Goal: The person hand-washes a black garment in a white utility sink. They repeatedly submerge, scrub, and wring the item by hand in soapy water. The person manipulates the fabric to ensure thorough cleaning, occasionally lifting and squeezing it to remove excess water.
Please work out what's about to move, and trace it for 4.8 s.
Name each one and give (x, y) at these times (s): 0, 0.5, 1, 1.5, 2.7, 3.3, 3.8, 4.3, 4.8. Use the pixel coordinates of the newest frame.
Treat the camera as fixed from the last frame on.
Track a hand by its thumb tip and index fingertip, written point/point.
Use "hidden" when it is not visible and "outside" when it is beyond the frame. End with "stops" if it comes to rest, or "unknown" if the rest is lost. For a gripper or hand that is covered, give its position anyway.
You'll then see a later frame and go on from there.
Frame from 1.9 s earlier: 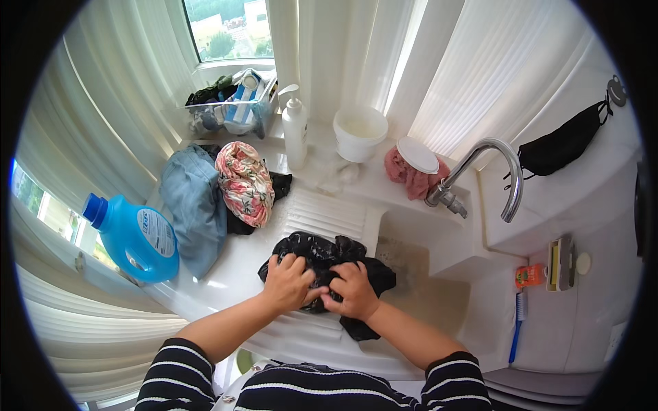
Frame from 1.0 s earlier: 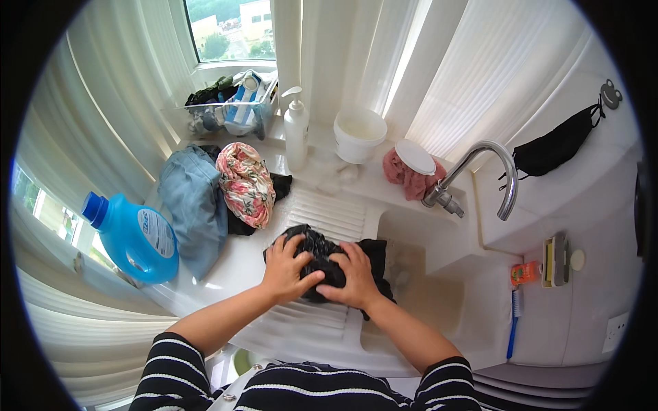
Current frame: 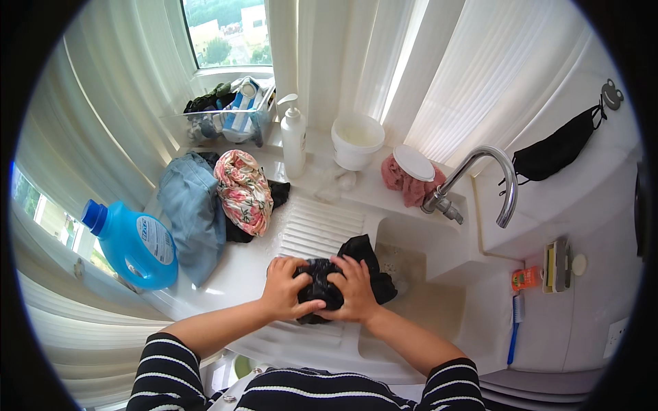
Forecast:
wet black garment: (325, 279) (325, 287) (328, 247) (327, 267) (327, 268) (333, 232) (331, 247) (329, 245) (333, 250)
left hand: (323, 303)/(307, 282) (315, 301)/(306, 269) (319, 243)/(306, 236) (320, 297)/(307, 288) (326, 275)/(314, 254) (328, 224)/(315, 214) (329, 223)/(313, 221) (326, 225)/(308, 225) (334, 238)/(317, 233)
right hand: (320, 310)/(330, 278) (315, 324)/(324, 276) (356, 224)/(381, 209) (325, 309)/(313, 277) (323, 285)/(328, 255) (331, 245)/(339, 217) (328, 246)/(338, 226) (328, 247)/(337, 225) (334, 262)/(337, 234)

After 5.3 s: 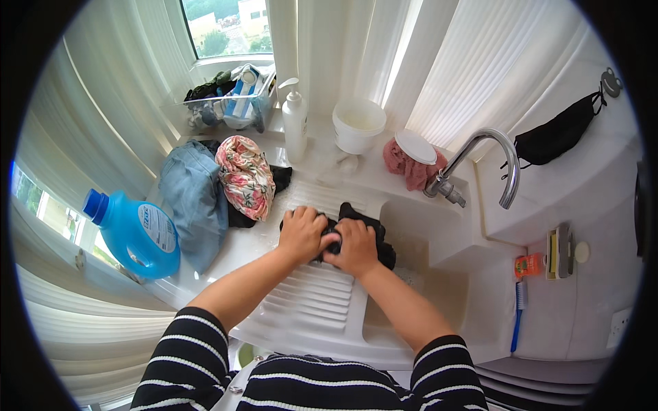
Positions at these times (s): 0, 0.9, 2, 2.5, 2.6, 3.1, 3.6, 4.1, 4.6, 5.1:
wet black garment: (339, 232) (329, 273) (336, 257) (328, 252) (332, 253) (321, 268) (319, 231) (324, 227) (319, 255) (319, 225)
left hand: (337, 237)/(321, 227) (326, 305)/(314, 271) (316, 242)/(308, 234) (283, 248)/(273, 239) (294, 242)/(280, 224) (307, 257)/(302, 246) (324, 237)/(302, 209) (329, 228)/(318, 211) (313, 255)/(305, 212) (313, 208)/(298, 202)
right hand: (328, 253)/(337, 231) (327, 308)/(318, 276) (372, 233)/(381, 227) (396, 256)/(403, 232) (388, 235)/(402, 211) (337, 277)/(347, 239) (328, 249)/(330, 223) (332, 243)/(338, 194) (316, 283)/(328, 256) (317, 217)/(337, 193)

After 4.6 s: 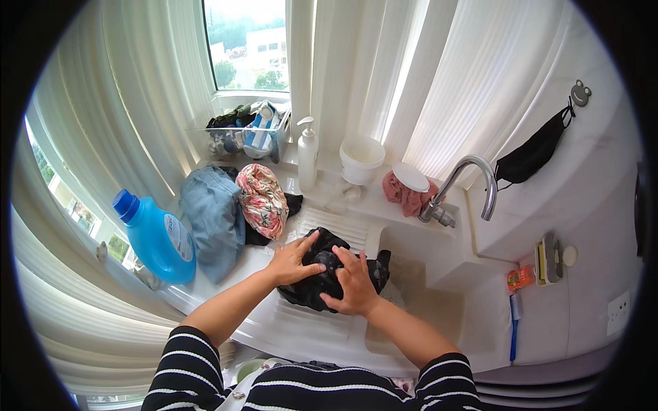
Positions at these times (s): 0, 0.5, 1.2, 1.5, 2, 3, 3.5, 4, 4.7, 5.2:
wet black garment: (327, 270) (327, 247) (334, 289) (334, 251) (338, 259) (333, 281) (334, 284) (333, 290) (335, 262) (336, 264)
left hand: (322, 270)/(315, 233) (322, 230)/(309, 225) (329, 305)/(324, 283) (332, 243)/(322, 233) (334, 251)/(323, 249) (331, 299)/(314, 289) (331, 317)/(318, 307) (331, 308)/(315, 298) (333, 262)/(321, 258) (334, 277)/(324, 265)
right hand: (324, 296)/(336, 271) (326, 239)/(343, 219) (339, 311)/(340, 278) (335, 252)/(347, 236) (334, 270)/(345, 255) (333, 311)/(338, 291) (333, 323)/(334, 302) (327, 325)/(321, 294) (331, 271)/(340, 258) (330, 292)/(338, 268)

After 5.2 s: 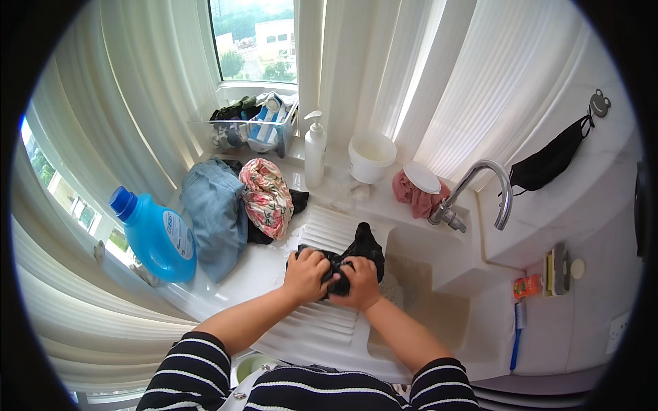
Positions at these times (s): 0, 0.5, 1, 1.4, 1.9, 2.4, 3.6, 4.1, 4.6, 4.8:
wet black garment: (339, 265) (330, 282) (332, 261) (335, 290) (365, 294) (447, 299) (398, 293) (408, 293) (397, 290) (401, 286)
left hand: (336, 278)/(326, 265) (325, 296)/(311, 294) (281, 243)/(291, 249) (205, 226)/(243, 227) (385, 287)/(388, 285) (413, 335)/(418, 301) (417, 301)/(399, 305) (410, 279)/(416, 290) (417, 289)/(410, 304) (400, 287)/(409, 290)
right hand: (332, 294)/(341, 270) (329, 309)/(337, 293) (345, 284)/(357, 271) (406, 287)/(413, 274) (395, 295)/(399, 278) (506, 273)/(510, 260) (443, 298)/(452, 296) (431, 321)/(427, 316) (414, 310)/(419, 302) (411, 308)/(414, 299)

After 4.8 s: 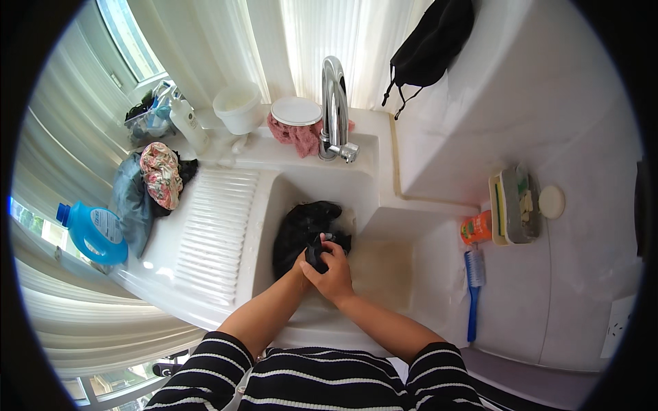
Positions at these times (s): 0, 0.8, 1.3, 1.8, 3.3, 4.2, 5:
wet black garment: (306, 237) (314, 242) (317, 242) (334, 251) (315, 256) (326, 258) (315, 253)
left hand: (313, 239)/(325, 241) (333, 254)/(336, 255) (323, 248)/(331, 254) (353, 273)/(347, 263) (335, 248)/(339, 264) (343, 252)/(342, 262) (332, 238)/(341, 248)
right hand: (313, 262)/(319, 252) (344, 248)/(345, 248) (335, 253)/(337, 256) (395, 254)/(411, 262) (344, 243)/(346, 255) (388, 248)/(397, 254) (350, 238)/(351, 251)

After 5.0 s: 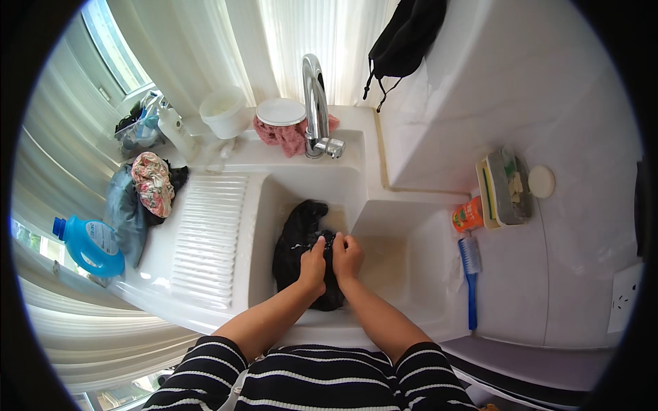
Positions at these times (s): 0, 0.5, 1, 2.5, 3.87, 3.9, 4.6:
wet black garment: (304, 253) (298, 254) (309, 255) (300, 254) (316, 261) (314, 261) (301, 253)
left hand: (319, 236)/(330, 245) (314, 231)/(320, 246) (335, 240)/(340, 249) (330, 232)/(337, 243) (332, 235)/(331, 246) (329, 234)/(331, 245) (323, 244)/(329, 245)
right hand: (338, 234)/(340, 247) (313, 253)/(319, 265) (342, 233)/(348, 246) (332, 240)/(331, 252) (353, 245)/(361, 250) (347, 245)/(354, 250) (340, 237)/(337, 249)

